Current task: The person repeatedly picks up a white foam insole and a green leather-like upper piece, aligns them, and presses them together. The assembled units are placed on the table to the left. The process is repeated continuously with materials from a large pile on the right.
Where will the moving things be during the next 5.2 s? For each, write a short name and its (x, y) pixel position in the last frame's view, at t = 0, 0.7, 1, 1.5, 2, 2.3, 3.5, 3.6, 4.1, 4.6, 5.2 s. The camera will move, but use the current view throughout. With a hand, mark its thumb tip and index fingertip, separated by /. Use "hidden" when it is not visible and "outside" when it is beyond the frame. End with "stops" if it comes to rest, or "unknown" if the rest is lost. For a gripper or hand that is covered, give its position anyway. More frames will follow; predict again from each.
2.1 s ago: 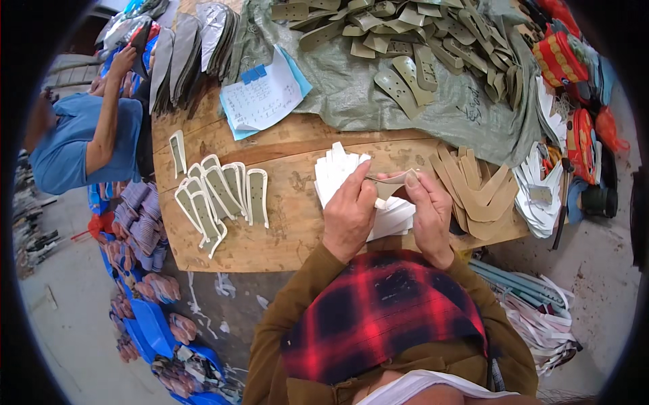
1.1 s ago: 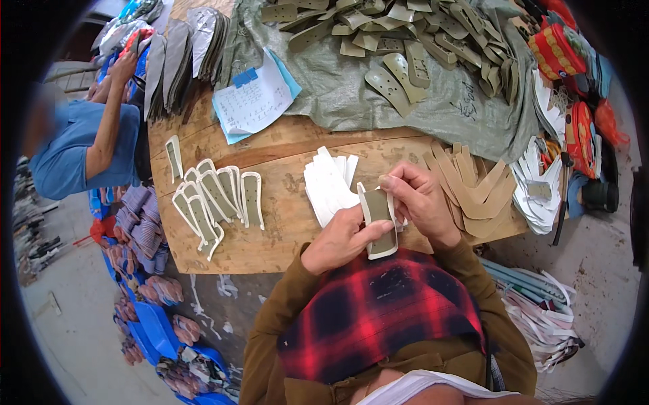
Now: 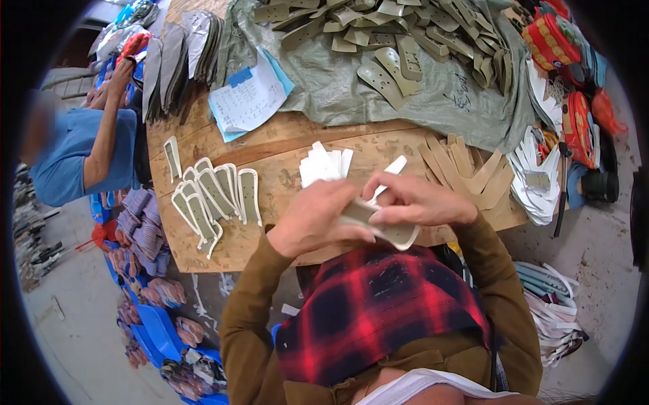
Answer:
green perforated leather piece: (379, 222) (390, 213) (390, 198) (380, 170) (380, 190) (374, 190) (357, 189) (352, 196) (246, 201) stops
white curved foam strip: (398, 243) (384, 223) (377, 187) (372, 157) (371, 171) (365, 167) (353, 159) (350, 163) (245, 177) stops
green perforated leather piece: (409, 58) (409, 58) (409, 58) (409, 58) (409, 58) (409, 58) (409, 58) (409, 58) (409, 58) (406, 52) (448, 59)
white curved foam strip: hidden hidden hidden hidden hidden hidden hidden hidden (347, 201) (342, 183) (344, 173)
left hand: (371, 222)/(359, 185) (370, 214)/(370, 215) (373, 199)/(375, 204) (369, 175)/(373, 178) (352, 176)/(395, 202) (370, 199)/(387, 206) (341, 188)/(371, 197) (337, 193)/(363, 201) (280, 203)/(264, 187) (338, 178)/(352, 177) (314, 166)/(336, 153)
right hand: (379, 219)/(372, 203) (385, 186)/(385, 185) (388, 164)/(388, 166) (397, 142)/(382, 141) (389, 148)/(380, 154) (366, 177)/(369, 168) (362, 177)/(361, 149) (370, 163)/(361, 155) (366, 194)/(371, 185) (405, 66)/(413, 60) (448, 76)/(451, 65)

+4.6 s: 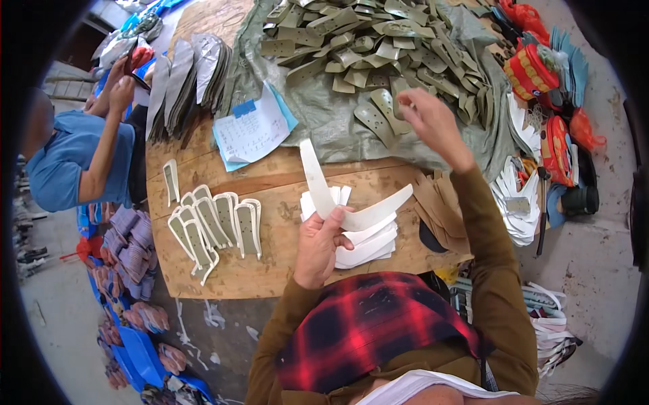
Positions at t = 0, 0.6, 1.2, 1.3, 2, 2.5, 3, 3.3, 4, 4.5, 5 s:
green perforated leather piece: (401, 95) (436, 99) (405, 178) (390, 189) (384, 196) (391, 203) (381, 224) (379, 223) (382, 221) (375, 223) (376, 219)
white curved foam strip: (340, 216) (341, 206) (350, 201) (350, 205) (348, 201) (349, 192) (389, 205) (387, 208) (357, 235) (356, 245) (357, 239)
left hand: (336, 210)/(348, 210) (314, 199)/(335, 187) (332, 191)/(353, 175) (337, 194)/(357, 179) (341, 196)/(361, 182) (344, 200)/(364, 185) (353, 217)/(355, 207) (355, 229)/(359, 217) (358, 217)/(366, 213) (358, 211)/(358, 212) (312, 189)/(345, 198)
right hand: (399, 108)/(406, 102) (436, 116)/(438, 105) (397, 192)/(397, 170) (385, 203)/(384, 177) (379, 209)/(379, 184) (382, 215)/(387, 193) (387, 234)/(385, 218) (382, 234)/(382, 217) (381, 241)/(370, 211) (372, 245)/(363, 219) (376, 234)/(366, 215)

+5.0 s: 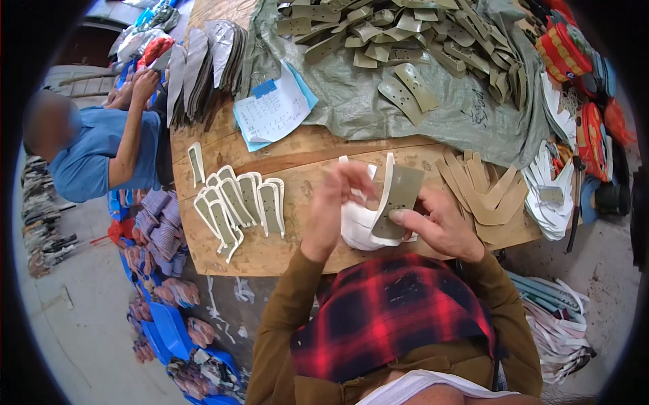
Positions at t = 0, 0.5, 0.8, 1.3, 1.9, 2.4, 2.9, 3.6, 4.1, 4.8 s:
green perforated leather piece: (399, 201) (389, 195) (372, 218) (384, 208) (394, 195) (388, 196) (400, 218) (402, 218) (412, 245) (409, 215)
white curved foam strip: (379, 221) (402, 162) (386, 172) (405, 179) (400, 185) (401, 180) (403, 252) (432, 247) (433, 257) (411, 194)
left hand: (330, 168)/(367, 178) (390, 206)/(390, 188) (372, 207)/(366, 193) (372, 206)/(370, 200) (377, 200)/(377, 191) (392, 204)/(391, 189) (402, 206)/(396, 201) (397, 222)/(385, 184) (397, 241)/(392, 243) (400, 217)/(404, 217)
right hand: (399, 217)/(390, 196) (395, 214)/(388, 183) (391, 198)/(384, 174) (398, 188)/(388, 179) (417, 186)/(396, 183) (404, 195)/(391, 187) (409, 173)/(409, 193) (408, 217)/(415, 218) (406, 229)/(402, 219) (415, 179)/(416, 189)

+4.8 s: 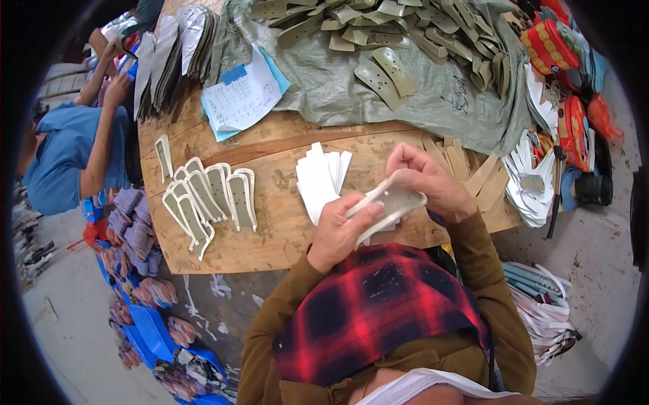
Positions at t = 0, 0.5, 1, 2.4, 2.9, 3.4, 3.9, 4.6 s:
green perforated leather piece: (389, 205) (393, 191) (376, 178) (218, 183) (215, 140) stops
white curved foam strip: (390, 182) (396, 162) (389, 152) (214, 163) (201, 130) stops
green perforated leather piece: (394, 71) (394, 71) (394, 71) (394, 71) (394, 71) (394, 68) (434, 91) (392, 171)
white curved foam strip: hidden hidden hidden (340, 203) (343, 193) (334, 184) (343, 180) (347, 176)
left hand: (379, 206)/(383, 206) (388, 200)/(388, 205) (345, 178)/(377, 186) (229, 195)/(203, 172) (352, 209)/(361, 213) (332, 177)/(346, 169) (318, 169)/(342, 157) (338, 169)/(362, 155)
right hand: (396, 166)/(396, 176) (406, 142)/(398, 153) (381, 156)/(365, 136) (363, 197)/(362, 168) (368, 207)/(370, 199) (399, 84)/(419, 78) (447, 81)/(452, 82) (387, 184)/(381, 154)

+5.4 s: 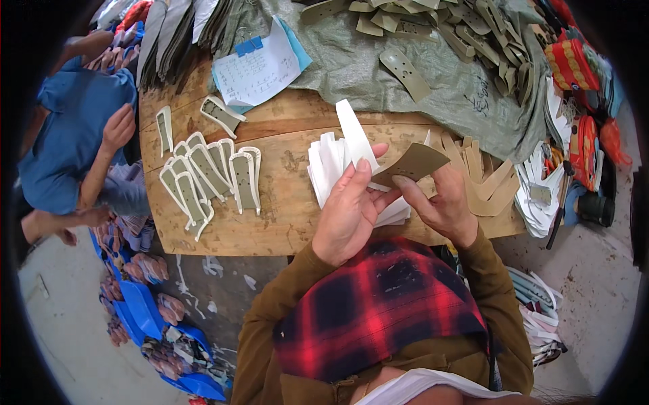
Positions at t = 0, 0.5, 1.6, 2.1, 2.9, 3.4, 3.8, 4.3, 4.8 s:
green perforated leather piece: (410, 165) (397, 196) (388, 190) (411, 190) (405, 187) (392, 183) (375, 206) (388, 192) (385, 171)
white curved foam strip: (363, 157) (397, 171) (412, 177) (381, 199) (388, 185) (369, 177) (391, 156) (408, 167) (372, 184)
left hand: (361, 159)/(385, 145) (360, 163)/(358, 158) (355, 185)/(373, 174) (375, 175)/(397, 177) (377, 134)/(388, 161) (394, 199)/(399, 173) (373, 194)/(369, 189) (368, 187)/(369, 187) (367, 181)/(368, 173)
right hand: (402, 181)/(404, 157) (405, 204)/(403, 184) (395, 205)/(396, 194) (404, 212)/(396, 168) (399, 204)/(391, 178) (395, 198)/(389, 172) (395, 171)/(379, 168) (401, 173)/(390, 162) (466, 165)/(444, 148)

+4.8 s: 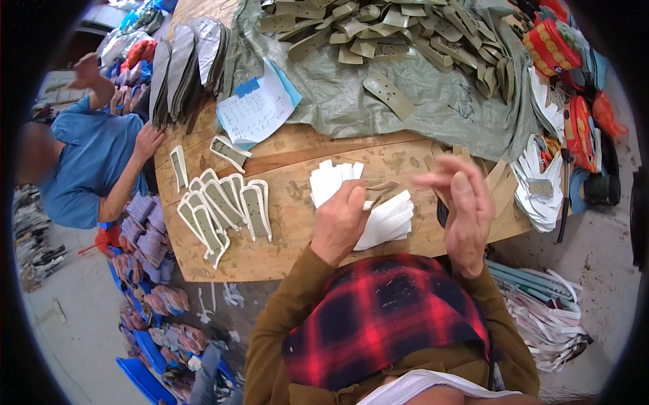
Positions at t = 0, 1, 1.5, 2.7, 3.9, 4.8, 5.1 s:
green perforated leather piece: (378, 189) (382, 227) (365, 203) (396, 218) (385, 209) (376, 208) (235, 191)
white curved foam strip: (369, 202) (379, 263) (376, 240) (408, 228) (389, 184) (372, 182) (229, 172)
left hand: (365, 201)/(364, 193) (393, 225)/(402, 223) (337, 170)/(354, 174) (373, 211)/(373, 215) (351, 191)/(391, 226) (378, 221)/(393, 224) (256, 205)/(254, 202)
right hand: (447, 172)/(426, 160) (393, 186)/(396, 201) (368, 207)/(378, 212) (396, 192)/(403, 192) (409, 166)/(386, 168) (383, 205)/(369, 174) (393, 200)/(390, 167)

